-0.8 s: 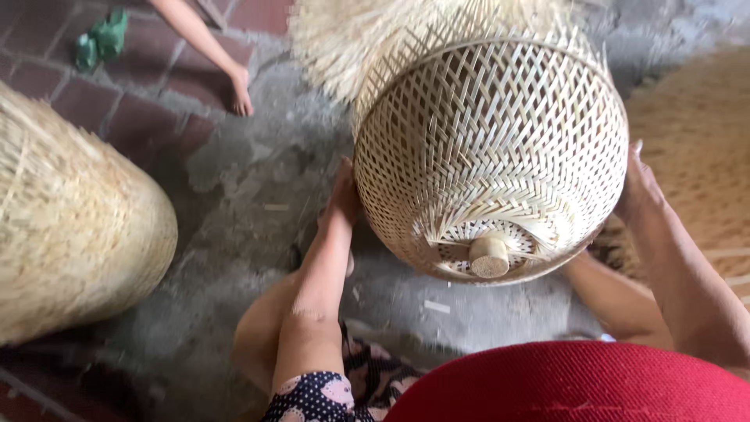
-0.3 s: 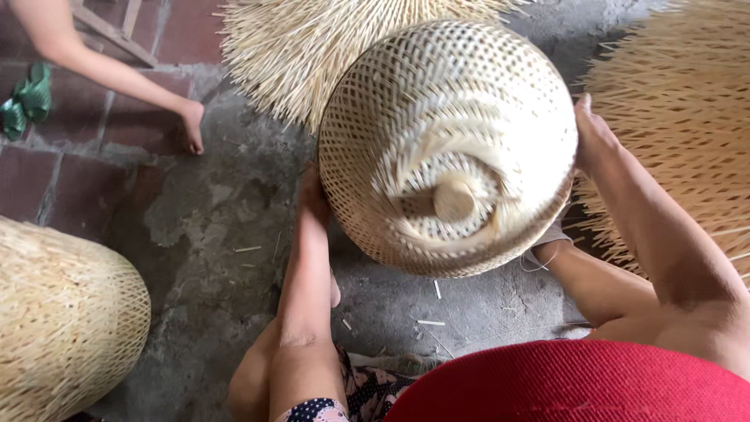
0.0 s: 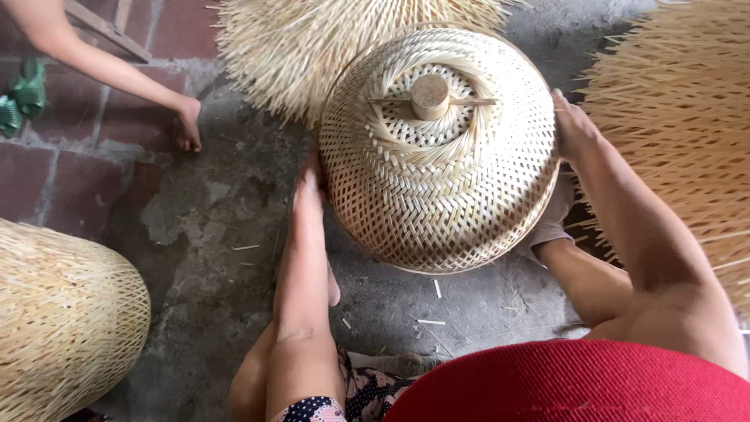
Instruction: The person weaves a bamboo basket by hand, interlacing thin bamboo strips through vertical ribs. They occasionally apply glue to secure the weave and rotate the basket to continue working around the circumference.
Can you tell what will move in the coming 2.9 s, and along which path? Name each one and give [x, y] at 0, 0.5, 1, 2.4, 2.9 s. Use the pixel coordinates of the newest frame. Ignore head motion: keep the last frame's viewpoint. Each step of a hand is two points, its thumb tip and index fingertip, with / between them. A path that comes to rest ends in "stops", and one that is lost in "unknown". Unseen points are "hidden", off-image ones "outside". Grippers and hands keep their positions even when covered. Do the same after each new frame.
woven bamboo basket with wooden knob: [438, 147] [448, 133] [448, 133] [459, 170] [465, 168]
thin bamboo hoop: [443, 272] [457, 265] [702, 305] [540, 319] [540, 319]
left hand: [319, 135]/[342, 129] [318, 147]/[319, 131] [358, 215]/[361, 184] [444, 193]/[421, 157] [448, 152]/[425, 117]
right hand: [556, 85]/[532, 103] [612, 45]/[599, 57] outside [522, 169]/[531, 149] [515, 125]/[529, 128]

